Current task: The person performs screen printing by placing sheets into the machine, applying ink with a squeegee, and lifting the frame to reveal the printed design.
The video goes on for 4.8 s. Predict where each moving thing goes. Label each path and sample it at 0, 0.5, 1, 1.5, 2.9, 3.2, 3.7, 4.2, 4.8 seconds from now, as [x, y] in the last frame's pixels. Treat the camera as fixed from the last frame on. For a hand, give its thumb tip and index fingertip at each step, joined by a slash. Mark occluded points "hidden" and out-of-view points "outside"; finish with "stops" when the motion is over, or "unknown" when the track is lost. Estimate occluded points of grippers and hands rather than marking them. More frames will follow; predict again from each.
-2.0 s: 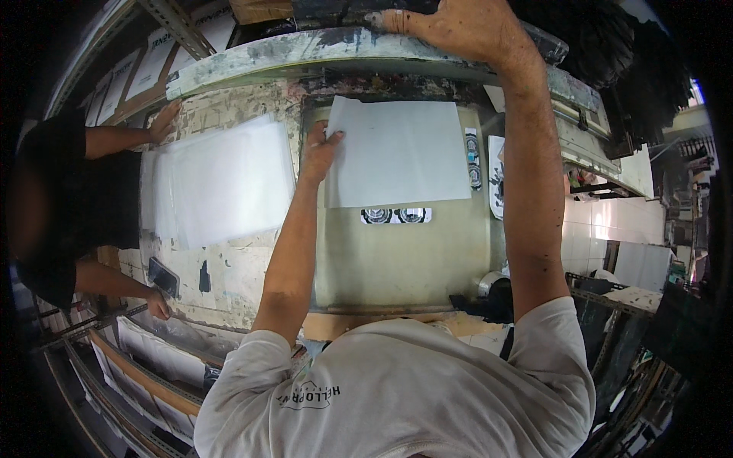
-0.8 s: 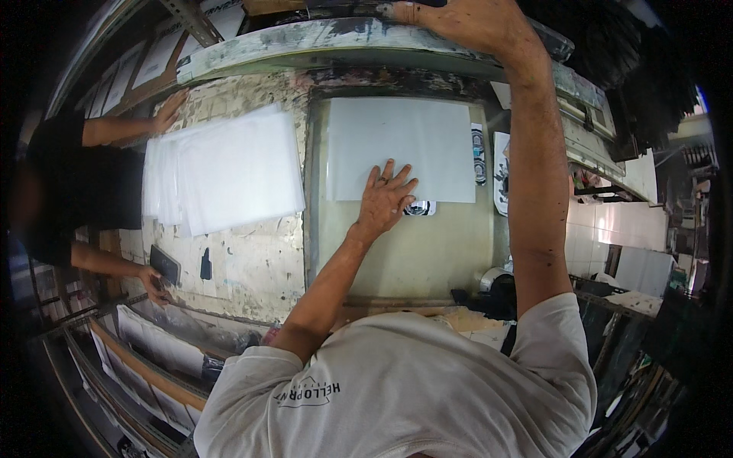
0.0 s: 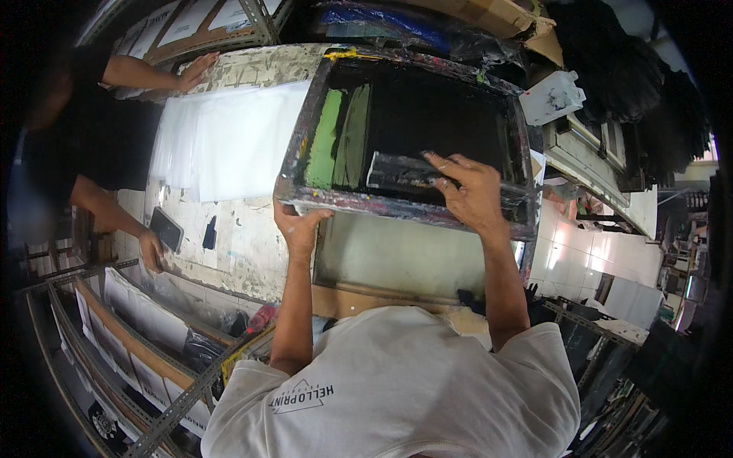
ink-stained screen printing frame: [412, 135] [406, 140] [408, 140] [416, 128] [450, 34] [435, 38] [407, 33] [434, 70] [466, 58]
black squeegee: [441, 181] [438, 144] [447, 78] [455, 187] [515, 11] [505, 4] outside hidden hidden
translucent white plastic sheet: hidden hidden hidden hidden [352, 178] [297, 240] [287, 255] [263, 255] [263, 255]
left hand: [332, 209]/[290, 177] [338, 223]/[293, 197] [336, 223]/[289, 197] [321, 196]/[269, 173] [257, 211]/[256, 211] [218, 272]/[218, 272] [222, 292]/[218, 290] [358, 238]/[352, 218] [450, 191]/[441, 152]
right hand: [434, 182]/[427, 155] [432, 155]/[425, 119] [436, 79]/[424, 57] [436, 195]/[430, 159] [474, 18]/outside [486, 16]/outside [482, 12]/outside [457, 1]/outside outside

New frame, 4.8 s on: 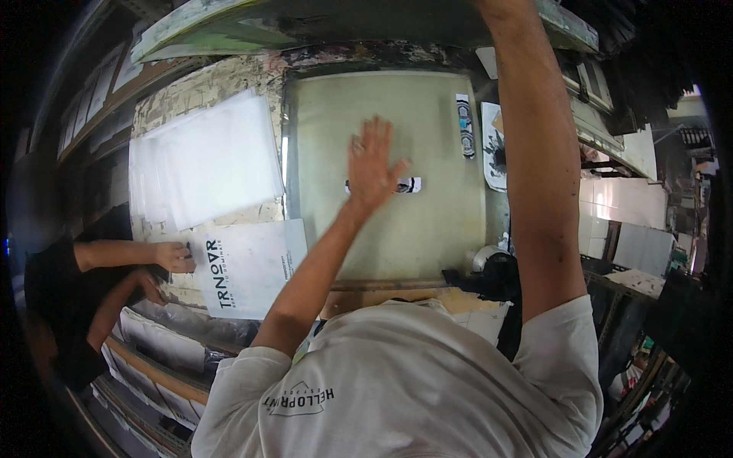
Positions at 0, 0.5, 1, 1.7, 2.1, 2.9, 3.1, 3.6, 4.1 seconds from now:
ink-stained screen printing frame: [361, 23] [347, 7] [325, 5] outside outside outside outside outside [345, 6]
translucent white plastic sheet: hidden hidden hidden [214, 160] [208, 170] [295, 144] [348, 118] [361, 121] [378, 125]
left hand: [412, 167]/[392, 127] [391, 132]/[368, 100] [333, 151]/[324, 133] [269, 172]/[262, 170] [251, 154]/[250, 153] [338, 169]/[330, 142] [387, 147]/[382, 119] unknown

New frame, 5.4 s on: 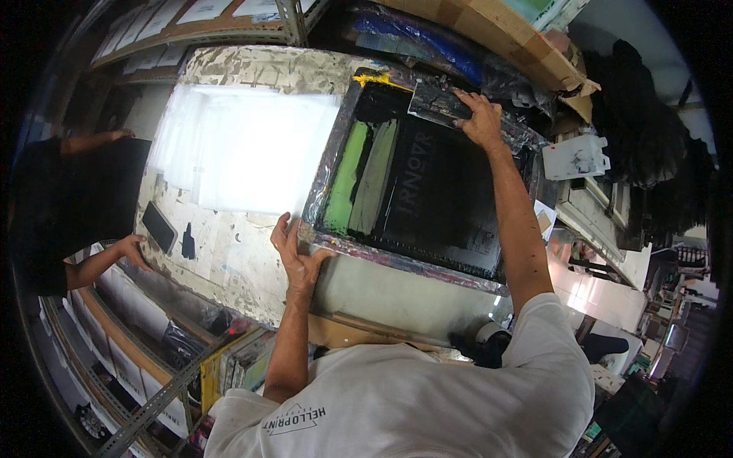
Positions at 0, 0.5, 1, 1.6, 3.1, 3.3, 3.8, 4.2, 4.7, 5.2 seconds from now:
ink-stained screen printing frame: [426, 177] [431, 180] [468, 156] [430, 179] [436, 175] [451, 179] [491, 107] [495, 85] [467, 79] [477, 80]
black squeegee: [472, 118] [461, 197] [537, 178] [450, 242] [465, 204] [484, 229] [556, 98] [566, 81] [552, 74] [558, 81]
translucent white plastic sheet: hidden hidden [459, 236] hidden hidden hidden [447, 188] [401, 161] [211, 133] [217, 132]
left hand: [340, 253]/[301, 219] [329, 242]/[296, 214] [331, 144]/[275, 111] [326, 241]/[300, 210] [312, 230]/[287, 206] [302, 198]/[278, 177] [376, 201]/[364, 203] [301, 171]/[306, 176] [149, 185]/[147, 195] [328, 200]/[321, 191]
right hand: [460, 121]/[457, 91] [452, 197]/[442, 173] [496, 199]/[522, 142] [442, 237]/[440, 212] [467, 211]/[467, 170] [476, 232]/[476, 188] [544, 97]/[548, 65] [552, 79]/[560, 51] [546, 84]/[550, 49] [553, 86]/[561, 53]

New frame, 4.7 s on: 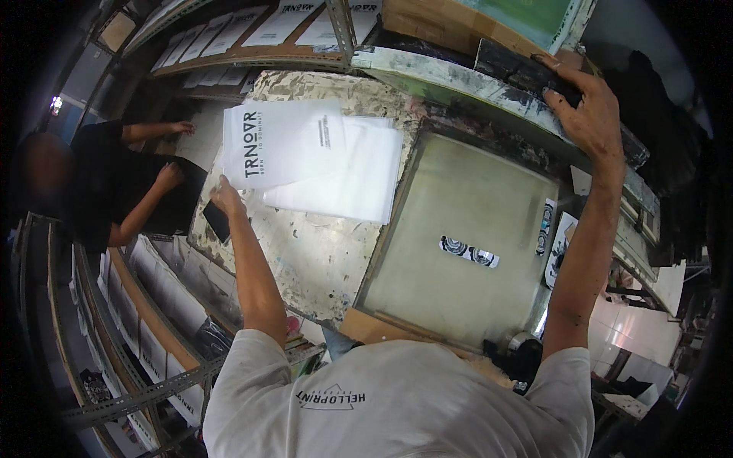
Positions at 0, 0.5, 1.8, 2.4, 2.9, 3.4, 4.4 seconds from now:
ink-stained screen printing frame: [493, 97] [501, 98] [534, 115] [523, 124] [476, 187] stops
black squeegee: [555, 86] [562, 91] [574, 99] [567, 108] [503, 197] [511, 159] [495, 204]
translucent white plastic sheet: hidden [352, 169] [506, 195] [516, 210] stops
left hand: [221, 177]/[217, 186] [385, 208]/[379, 200] [503, 233]/[512, 209] [506, 232]/[510, 199] [384, 241]/[354, 205] [392, 249]/[361, 212] [390, 251]/[361, 218]
right hand: [551, 94]/[553, 67] [557, 96]/[562, 69] [555, 89]/[555, 63] [551, 106]/[554, 77] [504, 205]/[502, 184] [502, 157]/[498, 143] [486, 213]/[485, 178]

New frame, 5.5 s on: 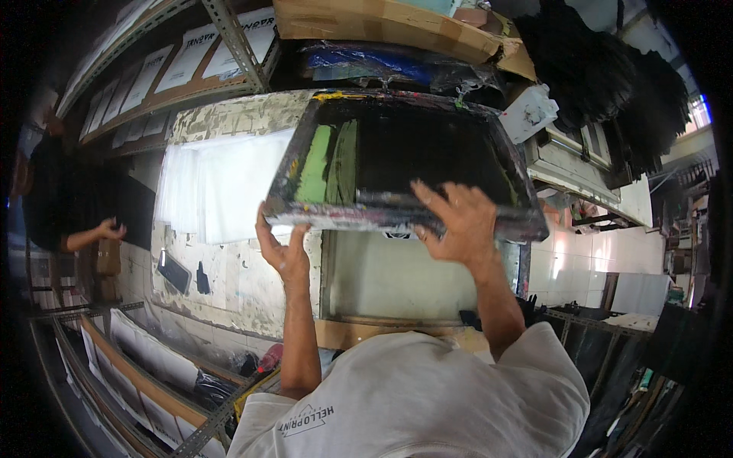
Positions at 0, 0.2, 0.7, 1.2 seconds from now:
ink-stained screen printing frame: [403, 158] [407, 138] [432, 98] [420, 88]
black squeegee: [441, 208] [457, 133] [470, 68] [467, 62]
left hand: [305, 222]/[266, 202] [298, 181]/[273, 167] [356, 211]/[348, 213] [341, 192]/[339, 194]
right hand: [418, 228]/[415, 185] [425, 152]/[429, 101] [435, 69]/[445, 38] [432, 65]/[440, 35]

